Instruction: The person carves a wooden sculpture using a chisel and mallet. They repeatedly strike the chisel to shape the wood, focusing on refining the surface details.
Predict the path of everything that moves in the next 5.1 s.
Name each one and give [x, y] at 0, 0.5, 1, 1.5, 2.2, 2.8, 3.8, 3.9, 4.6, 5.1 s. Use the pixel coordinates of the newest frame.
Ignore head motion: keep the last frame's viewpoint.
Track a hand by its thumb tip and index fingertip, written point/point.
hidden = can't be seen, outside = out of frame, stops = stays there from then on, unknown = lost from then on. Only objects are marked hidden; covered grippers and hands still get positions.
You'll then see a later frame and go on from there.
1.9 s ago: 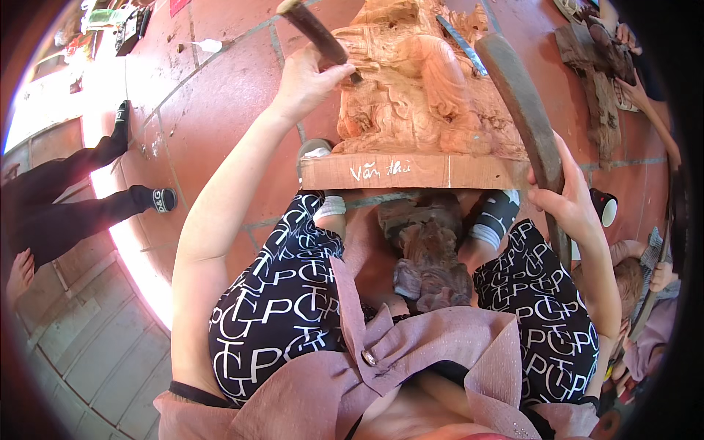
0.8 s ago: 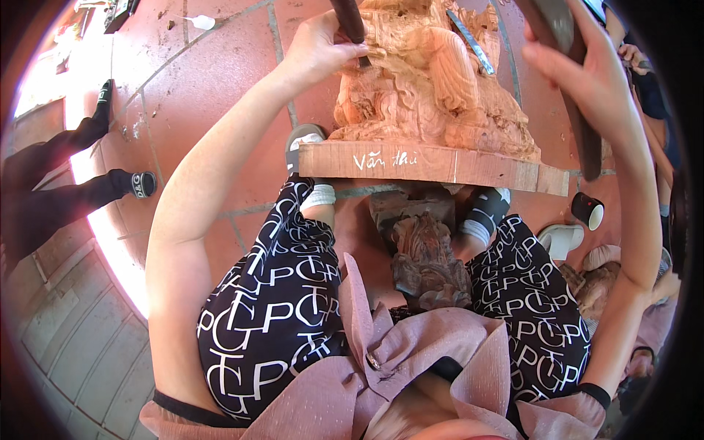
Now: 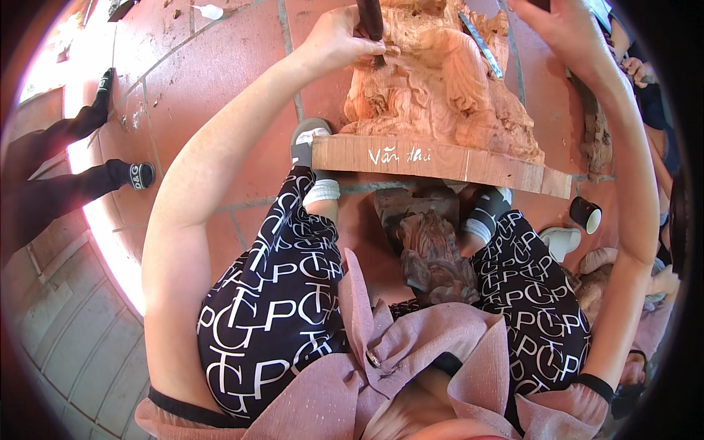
dark-handled wood chisel: [372, 22] [358, 21] [366, 21] [381, 19] [385, 18] [339, 17] [381, 11] [376, 10] [358, 13] [361, 14]
long wooden mallet: [539, 4] [533, 27] hidden hidden hidden [524, 18] hidden hidden [540, 14] [552, 42]
left hand: [380, 47]/[379, 33] [372, 44]/[366, 31] [372, 45]/[370, 34] [386, 44]/[386, 29] [389, 45]/[387, 31] [338, 0]/outside [393, 17]/[386, 1] [386, 18]/[381, 1] [362, 9]/outside [375, 32]/[367, 6]
right hand: [513, 1]/outside [525, 35]/outside [516, 14]/outside [522, 18]/outside outside [510, 26]/outside outside [524, 5]/outside [524, 18]/outside unknown

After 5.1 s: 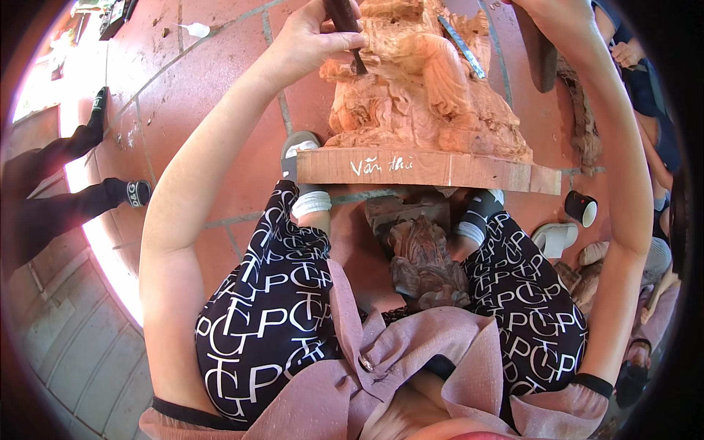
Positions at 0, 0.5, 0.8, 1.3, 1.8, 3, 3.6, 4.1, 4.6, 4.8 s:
dark-handled wood chisel: [344, 22] [352, 17] [347, 17] [336, 5] [418, 147] [409, 105] [415, 110] [412, 108] [411, 100] [421, 100]
long wooden mallet: [537, 38] [506, 1] outside [521, 14] [540, 110] [543, 120] [533, 132] [529, 192] [517, 192] [522, 197]
left hand: [359, 40]/[351, 14] [365, 34]/[358, 9] [361, 35]/[353, 11] outside [435, 177]/[461, 176] [466, 147]/[481, 133] [461, 159]/[461, 143] [461, 155]/[450, 145] [453, 145]/[453, 140] [465, 151]/[465, 144]

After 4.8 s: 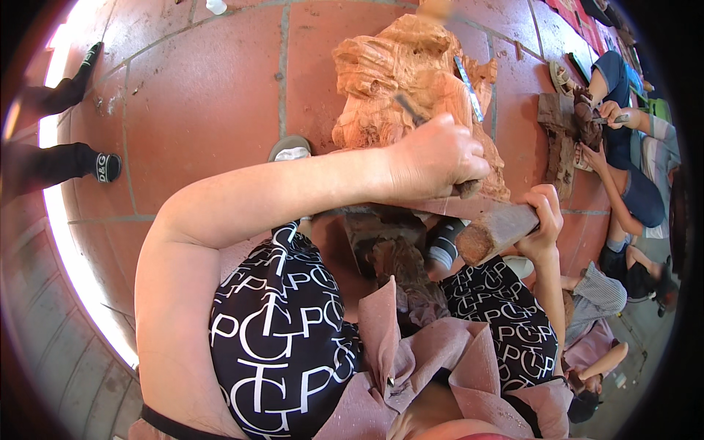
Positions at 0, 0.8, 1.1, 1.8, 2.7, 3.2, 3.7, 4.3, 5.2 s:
dark-handled wood chisel: [429, 132] [429, 130] [424, 128] [422, 122] [423, 131] [416, 135] [419, 138] [419, 128] [414, 119]
long wooden mallet: [498, 230] [520, 211] [523, 201] [532, 202] [517, 192] [516, 199] [495, 201] [505, 204] [509, 209]
left hand: [458, 184]/[461, 178] [457, 157]/[467, 150] [449, 158]/[462, 151] [445, 152]/[459, 152] [461, 176]/[469, 169] [441, 188]/[456, 184] [442, 192]/[458, 182] [446, 178]/[456, 170] [448, 162]/[461, 160]
right hand: [516, 212]/[522, 200] [519, 199]/[530, 187] [519, 196]/[530, 180] [517, 200]/[528, 184] [513, 209]/[526, 185] [513, 204]/[526, 189] [515, 201]/[524, 187] [518, 194]/[526, 179] [518, 202]/[529, 187]

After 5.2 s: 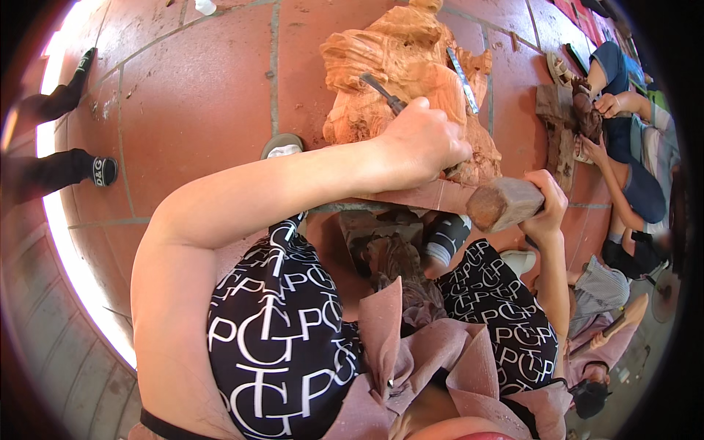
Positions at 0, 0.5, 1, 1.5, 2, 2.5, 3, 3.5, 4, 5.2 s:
dark-handled wood chisel: [405, 112] [402, 44] [434, 48] [434, 61] [432, 68] [411, 49] [405, 45] [399, 53] [391, 51] [402, 54]
long wooden mallet: [507, 203] [531, 167] [523, 168] [526, 163] [520, 88] [510, 97] [522, 120] [560, 118] [528, 70] [542, 120]
left hand: [441, 156]/[455, 154] [422, 41]/[428, 8] [439, 65]/[457, 41] [429, 79]/[450, 63] [428, 85]/[449, 66] [404, 64]/[419, 47] [406, 63]/[422, 39] [414, 53]/[433, 28] [409, 56]/[425, 29] [423, 34]/[424, 1]
right hand: [516, 195]/[527, 180] [507, 215]/[511, 184] [501, 219]/[505, 188] [508, 215]/[511, 180] [528, 134]/[544, 92] [528, 152]/[542, 111] [519, 170]/[537, 128] [532, 147]/[547, 105] [537, 100]/[540, 53] [523, 154]/[526, 114]

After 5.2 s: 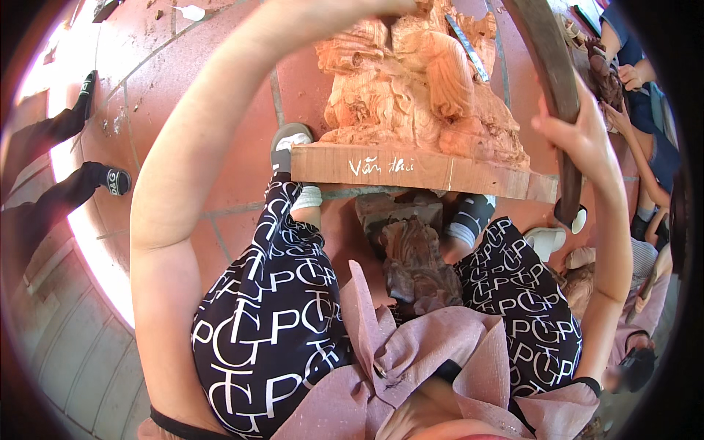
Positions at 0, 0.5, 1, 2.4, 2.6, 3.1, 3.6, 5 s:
dark-handled wood chisel: [389, 24] [303, 53] [306, 58] [411, 121] [409, 112] [423, 107] [414, 103] [421, 102]
long wooden mallet: [559, 82] [521, 143] [520, 141] [502, 218] [520, 236] [525, 175] [514, 180] [530, 184]
left hand: outside [289, 45]/[284, 38] [327, 58]/[312, 39] [439, 160]/[432, 156] [437, 151]/[430, 146] [458, 150]/[459, 142] [447, 155]/[460, 144] [447, 139]/[462, 139]
right hand: [542, 123]/[541, 77] [516, 201]/[506, 145] [517, 201]/[508, 146] [527, 194]/[532, 176] [529, 186]/[538, 170] [537, 166]/[543, 145] [534, 165]/[538, 146] [540, 157]/[545, 140]

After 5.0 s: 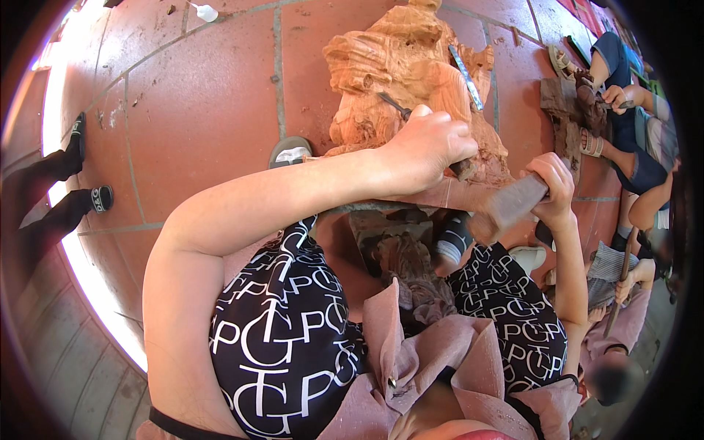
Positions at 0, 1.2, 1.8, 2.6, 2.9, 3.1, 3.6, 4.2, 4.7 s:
dark-handled wood chisel: [420, 126] [313, 56] [318, 67] [335, 98] [346, 74] [319, 70] [332, 65] [367, 123] [323, 35]
long wooden mallet: [514, 203] [522, 167] [516, 165] stops
left hand: [440, 162]/[454, 162] [298, 41]/[293, 32] [312, 56]/[302, 55] [360, 92]/[343, 90] [359, 61]/[349, 67] [338, 67]/[329, 58] [336, 67]/[338, 49] [384, 129]/[389, 112] [301, 34]/[299, 15]
right hand: [524, 179]/[529, 163] [506, 217]/[508, 184] [504, 217]/[504, 186] [504, 214]/[502, 181] stops

